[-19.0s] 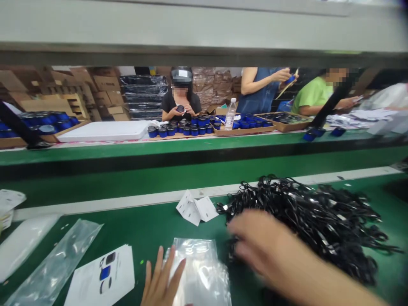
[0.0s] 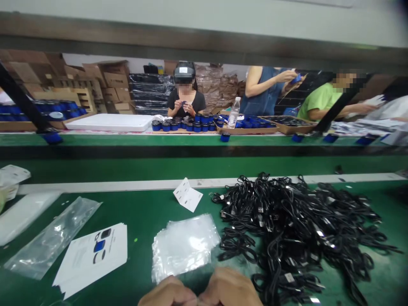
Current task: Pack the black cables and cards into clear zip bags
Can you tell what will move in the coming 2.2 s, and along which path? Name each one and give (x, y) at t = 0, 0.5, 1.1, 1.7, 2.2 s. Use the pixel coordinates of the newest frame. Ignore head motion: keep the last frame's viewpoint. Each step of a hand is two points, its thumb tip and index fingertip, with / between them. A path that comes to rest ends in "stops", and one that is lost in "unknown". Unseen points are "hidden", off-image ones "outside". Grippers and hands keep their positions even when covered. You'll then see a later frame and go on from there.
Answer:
stack of clear zip bags: (185, 246) (182, 247) (183, 247) (188, 270) (187, 275)

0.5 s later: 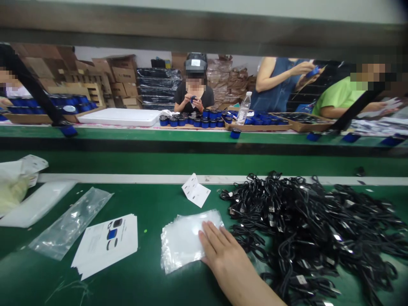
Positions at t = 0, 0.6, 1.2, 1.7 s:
stack of clear zip bags: (190, 240) (192, 240) (196, 262) (196, 267)
right hand: (202, 248)/(199, 233) (212, 260)/(207, 232) (199, 232)/(200, 207) (204, 229)/(202, 213)

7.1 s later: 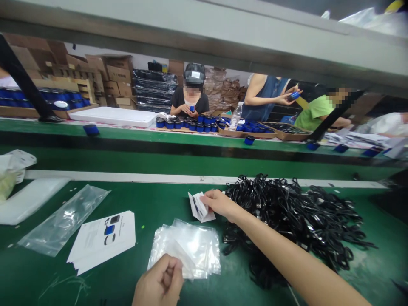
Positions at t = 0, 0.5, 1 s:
folded white instruction card: (201, 206) (184, 288) (201, 267)
right hand: (198, 194)/(205, 204) (189, 271)/(187, 281) (201, 271)/(195, 284)

